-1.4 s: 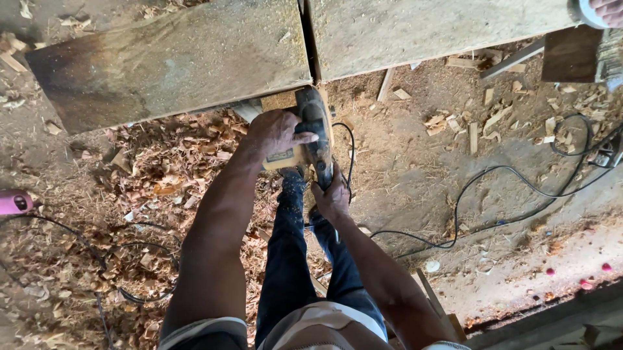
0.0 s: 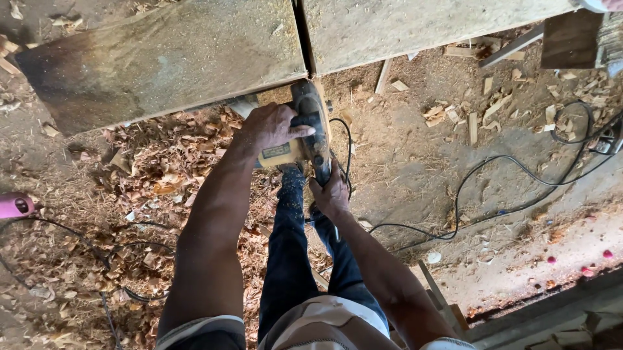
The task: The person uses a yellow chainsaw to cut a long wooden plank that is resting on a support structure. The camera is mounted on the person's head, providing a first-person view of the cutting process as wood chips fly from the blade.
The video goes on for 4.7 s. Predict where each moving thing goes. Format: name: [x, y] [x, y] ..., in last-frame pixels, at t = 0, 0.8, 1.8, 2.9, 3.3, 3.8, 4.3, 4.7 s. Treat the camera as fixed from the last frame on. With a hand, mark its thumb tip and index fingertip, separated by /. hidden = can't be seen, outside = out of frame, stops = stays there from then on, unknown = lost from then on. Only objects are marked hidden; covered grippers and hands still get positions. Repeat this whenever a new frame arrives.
yellow and black chainsaw: [303, 126] [301, 128] [303, 153] [297, 130] stops
left hand: [312, 129]/[295, 121] [308, 128]/[286, 130] [314, 167]/[297, 157] [300, 142]/[278, 140] [301, 137]/[280, 136] stops
right hand: [310, 180]/[332, 160] [309, 178]/[326, 161] [305, 208]/[323, 186] [301, 185]/[316, 165] [300, 182]/[314, 162] [301, 179]/[320, 157] stops

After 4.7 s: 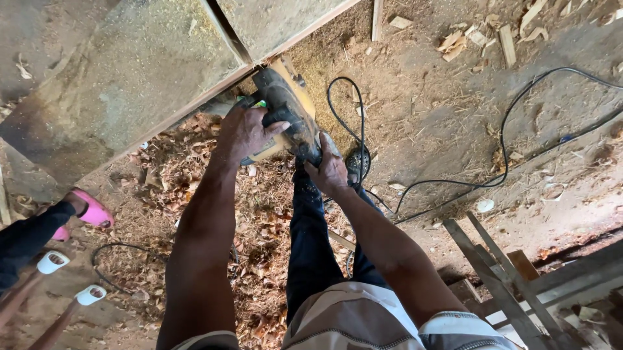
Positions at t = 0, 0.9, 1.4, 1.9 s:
yellow and black chainsaw: [284, 109] [331, 159] [378, 188] [361, 225]
left hand: [286, 121]/[266, 125] [344, 202]/[322, 189] [405, 244]/[369, 230] [379, 271]/[351, 259]
right hand: [307, 163]/[323, 132] [346, 212]/[374, 168] [390, 234]/[421, 197] [380, 263]/[403, 230]

